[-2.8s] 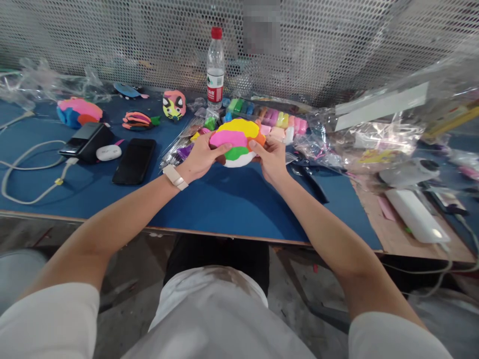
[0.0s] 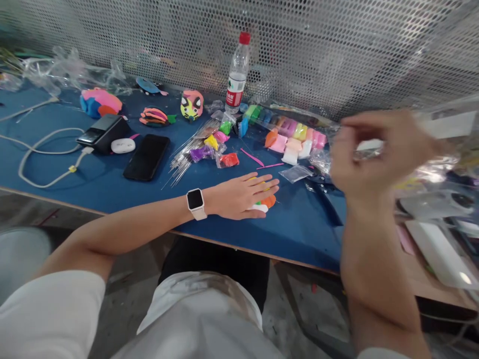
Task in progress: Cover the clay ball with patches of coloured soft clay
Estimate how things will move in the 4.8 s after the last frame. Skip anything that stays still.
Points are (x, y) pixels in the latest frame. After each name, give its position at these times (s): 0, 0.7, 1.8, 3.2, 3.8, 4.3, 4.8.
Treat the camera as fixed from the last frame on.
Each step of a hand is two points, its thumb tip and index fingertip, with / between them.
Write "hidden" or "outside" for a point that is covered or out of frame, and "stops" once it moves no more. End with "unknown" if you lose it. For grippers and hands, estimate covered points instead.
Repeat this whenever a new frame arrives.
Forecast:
multicoloured patched clay ball: (264, 201) (264, 201) (264, 201) (264, 201) (264, 201) (251, 196) (256, 181)
thin pink sculpting tool: (271, 166) (271, 166) (271, 166) (271, 168) (247, 177) (271, 159) (279, 152)
white clay packet: (290, 156) (291, 157) (248, 154) (237, 155) (238, 162) (233, 155) (233, 155)
left hand: (264, 216)/(278, 191) (265, 216)/(279, 189) (242, 161)/(246, 153) (234, 161)/(242, 148) (236, 156)/(241, 156) (245, 188)/(237, 182) (252, 175)/(251, 160)
right hand: (324, 144)/(314, 141) (284, 162)/(285, 161) (269, 164)/(265, 161) (260, 165)/(262, 172) (240, 178)/(236, 179) (274, 150)/(265, 160) (277, 150)/(268, 152)

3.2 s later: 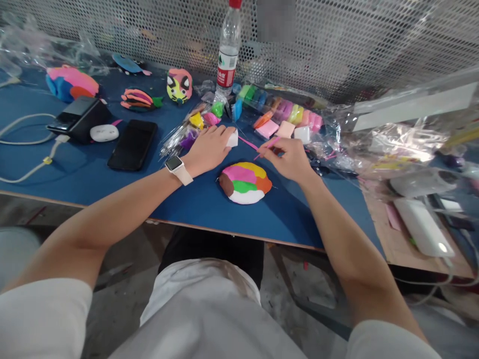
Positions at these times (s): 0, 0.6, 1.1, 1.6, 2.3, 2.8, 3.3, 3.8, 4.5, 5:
multicoloured patched clay ball: (245, 182) (245, 182) (248, 182) (251, 166) (248, 144) stops
thin pink sculpting tool: (267, 152) (242, 162) (267, 142) (276, 133) (283, 141) (285, 144) (253, 165) (244, 167) (250, 159) (253, 158)
left hand: (228, 147)/(236, 132) (230, 141)/(235, 141) (241, 175)/(232, 169) (247, 160)/(246, 143) (253, 143)/(246, 134) (252, 149)/(254, 137) (251, 156)/(260, 142) (255, 161)/(262, 145) (255, 154)/(256, 150) (256, 151)/(254, 152)
right hand: (255, 149)/(257, 157) (235, 164)/(231, 165) (271, 130)/(260, 143) (274, 130)/(264, 134) (261, 139)/(264, 133) (270, 146)/(266, 129) (247, 167)/(241, 163) (242, 167)/(232, 166) (249, 161)/(235, 157) (252, 160)/(242, 152)

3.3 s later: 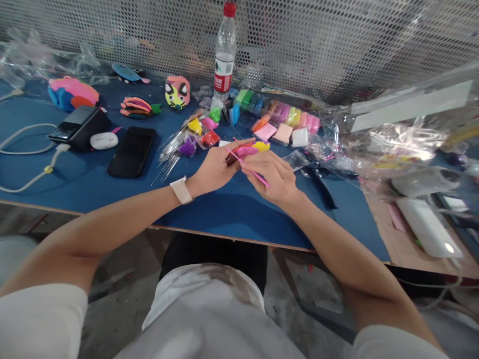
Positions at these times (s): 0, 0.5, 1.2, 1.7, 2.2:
left hand: (248, 160)/(257, 145) (253, 165)/(260, 148) (252, 158)/(254, 154) (254, 155)/(252, 156) (255, 155)/(256, 152)
right hand: (244, 171)/(238, 167) (240, 171)/(229, 171) (247, 165)/(233, 161) (250, 164)/(239, 156) (252, 165)/(244, 155)

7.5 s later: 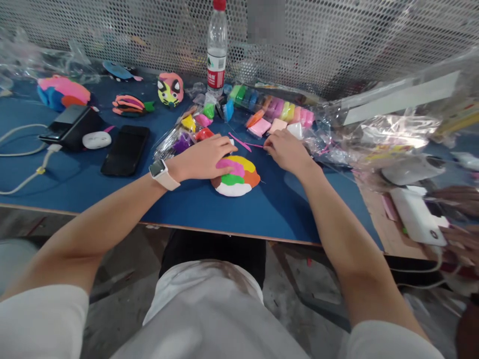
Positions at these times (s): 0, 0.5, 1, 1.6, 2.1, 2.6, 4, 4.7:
thin pink sculpting tool: (257, 146) (268, 131) (275, 149) (263, 154) (261, 155) (265, 152) (279, 144) (273, 164)
left hand: (236, 168)/(239, 154) (247, 192)/(262, 175) (245, 196)/(263, 185) (255, 228)/(276, 211) (255, 227)/(272, 210) (253, 191)/(260, 191) (248, 165)/(240, 166) (241, 154)/(234, 159)
right hand: (266, 147)/(263, 150) (258, 131)/(264, 134) (268, 151)/(276, 150) (251, 155)/(257, 157) (248, 158)/(254, 161) (254, 151)/(262, 155) (270, 141)/(264, 151) (254, 172)/(255, 171)

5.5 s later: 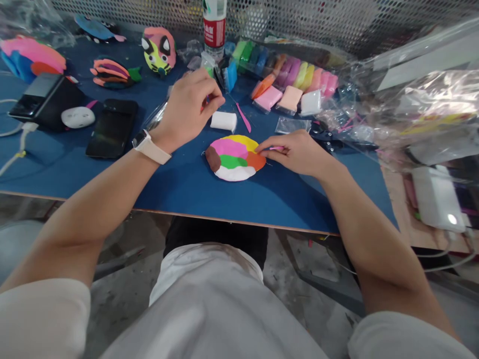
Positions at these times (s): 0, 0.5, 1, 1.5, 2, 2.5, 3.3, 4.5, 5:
thin pink sculpting tool: (274, 149) (270, 151) (277, 145) (284, 139) (291, 133) (306, 114) (299, 102) hidden hidden
white clay packet: (224, 121) (224, 121) (224, 121) (224, 121) (224, 121) (224, 121) (224, 121) (237, 111) (239, 113)
left hand: (230, 95)/(220, 108) (232, 99)/(224, 109) (234, 108)/(225, 119) (235, 111)/(227, 118) (233, 113)/(229, 119) (231, 111)/(227, 119) (253, 170)/(270, 158) (241, 121)/(249, 102) (239, 121)/(250, 105)
right hand: (258, 154)/(255, 154) (261, 153)/(254, 157) (263, 150)/(260, 153) (268, 145)/(266, 147) (273, 140)/(274, 142) (292, 114)/(295, 119) (297, 104)/(287, 117) (256, 116)/(258, 119) (242, 110)/(247, 112)

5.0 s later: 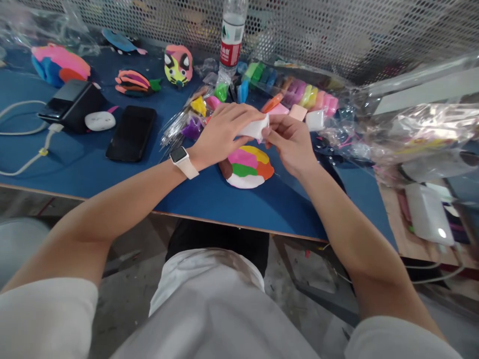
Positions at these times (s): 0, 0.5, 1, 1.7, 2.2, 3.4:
white clay packet: (254, 128) (257, 132) (265, 134) (263, 131) (263, 128) (262, 134)
left hand: (253, 134)/(263, 120) (260, 139)/(265, 123) (257, 143)/(270, 123) (261, 148)/(245, 145) (251, 141)/(245, 148) (259, 131)/(243, 141)
right hand: (260, 126)/(260, 126) (267, 132)/(265, 140) (266, 130)/(269, 140) (252, 140)/(258, 148) (251, 141)/(258, 146) (259, 137)/(272, 151)

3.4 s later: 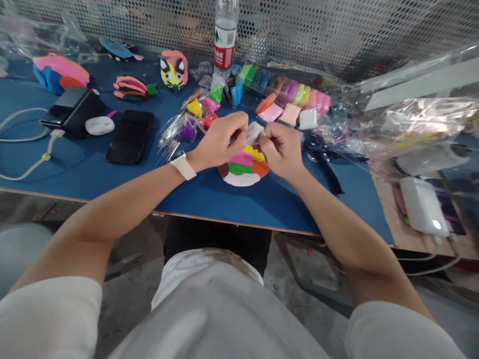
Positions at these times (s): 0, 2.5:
left hand: (252, 130)/(237, 141) (261, 146)/(261, 126)
right hand: (252, 136)/(265, 149) (260, 130)/(259, 130)

